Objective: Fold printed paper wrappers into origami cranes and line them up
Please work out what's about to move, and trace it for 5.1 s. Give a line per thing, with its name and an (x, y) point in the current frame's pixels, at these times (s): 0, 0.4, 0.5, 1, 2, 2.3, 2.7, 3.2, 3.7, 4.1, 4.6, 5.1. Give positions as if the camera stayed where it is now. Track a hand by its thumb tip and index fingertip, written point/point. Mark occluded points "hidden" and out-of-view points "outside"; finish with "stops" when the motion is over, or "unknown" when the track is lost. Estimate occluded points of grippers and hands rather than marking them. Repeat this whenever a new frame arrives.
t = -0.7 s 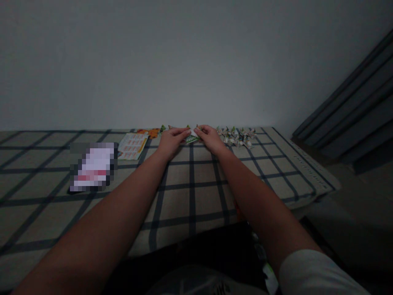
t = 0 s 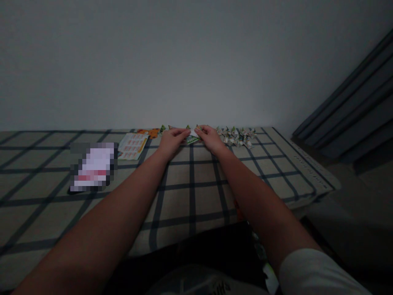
green and white printed paper wrapper: (193, 136) (195, 141) (195, 141) (194, 132) (195, 135) (194, 134) (194, 131) (193, 129) (191, 127) (193, 133) (193, 132) (192, 129)
right hand: (192, 129)/(195, 133) (193, 133)/(194, 135) (193, 132)/(194, 134) (192, 131)/(192, 132) (195, 128)/(199, 134) (195, 127)/(196, 133) (191, 132)/(192, 135) (189, 135)/(192, 136) (188, 136)/(191, 134) (192, 130)/(197, 134) (193, 127)/(195, 132) (189, 136)/(192, 134)

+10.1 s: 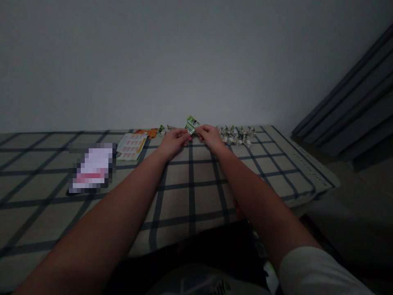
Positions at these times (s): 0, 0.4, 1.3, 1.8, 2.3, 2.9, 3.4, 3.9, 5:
left hand: (193, 136)/(191, 134) (195, 137)/(191, 131) (189, 133)/(188, 131) (186, 128)/(184, 128) (188, 131)/(184, 132) (188, 133)/(184, 135) (190, 134)/(184, 139) unknown
right hand: (195, 128)/(197, 133) (196, 127)/(198, 132) (195, 127)/(200, 134) (192, 127)/(197, 127) (193, 127)/(196, 130) (194, 130)/(198, 132) (192, 129)/(194, 130) (192, 131)/(194, 134) (188, 136)/(194, 139)

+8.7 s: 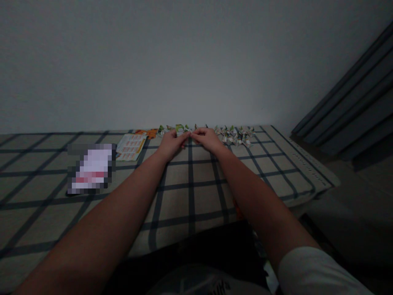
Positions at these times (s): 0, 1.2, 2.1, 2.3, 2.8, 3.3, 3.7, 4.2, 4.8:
left hand: (191, 132)/(184, 137) (188, 131)/(183, 136) (190, 129)/(186, 129) (187, 131)/(183, 122) (190, 133)/(187, 136) (189, 136)/(185, 141) (188, 136)/(185, 141) (189, 136)/(186, 141) (188, 135)/(186, 138)
right hand: (189, 135)/(192, 137) (188, 135)/(189, 136) (188, 134)/(191, 133) (189, 132)/(192, 133) (189, 134)/(191, 130) (190, 134)/(186, 126) (190, 132)/(187, 127) (192, 130)/(193, 128) (191, 132)/(190, 130)

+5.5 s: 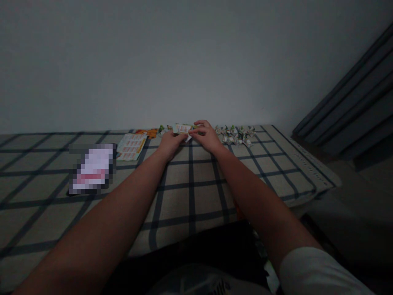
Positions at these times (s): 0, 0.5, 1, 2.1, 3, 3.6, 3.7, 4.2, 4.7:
green and white printed paper wrapper: (185, 130) (186, 129) (187, 129) (188, 128) (190, 130) (191, 133) (191, 138) (191, 135) (191, 135)
left hand: (189, 135)/(188, 132) (188, 131)/(186, 130) (186, 128)/(185, 133) (183, 131)/(182, 126) (186, 128)/(183, 133) (191, 137)/(190, 130) (192, 140)/(191, 139) (191, 137)/(184, 141) (193, 137)/(192, 137)
right hand: (190, 134)/(189, 133) (191, 128)/(192, 122) (190, 132)/(193, 129) (194, 128)/(194, 126) (194, 124)/(196, 129) (196, 127)/(196, 123) (195, 128)/(196, 120) (190, 129)/(192, 132) (191, 130)/(193, 135)

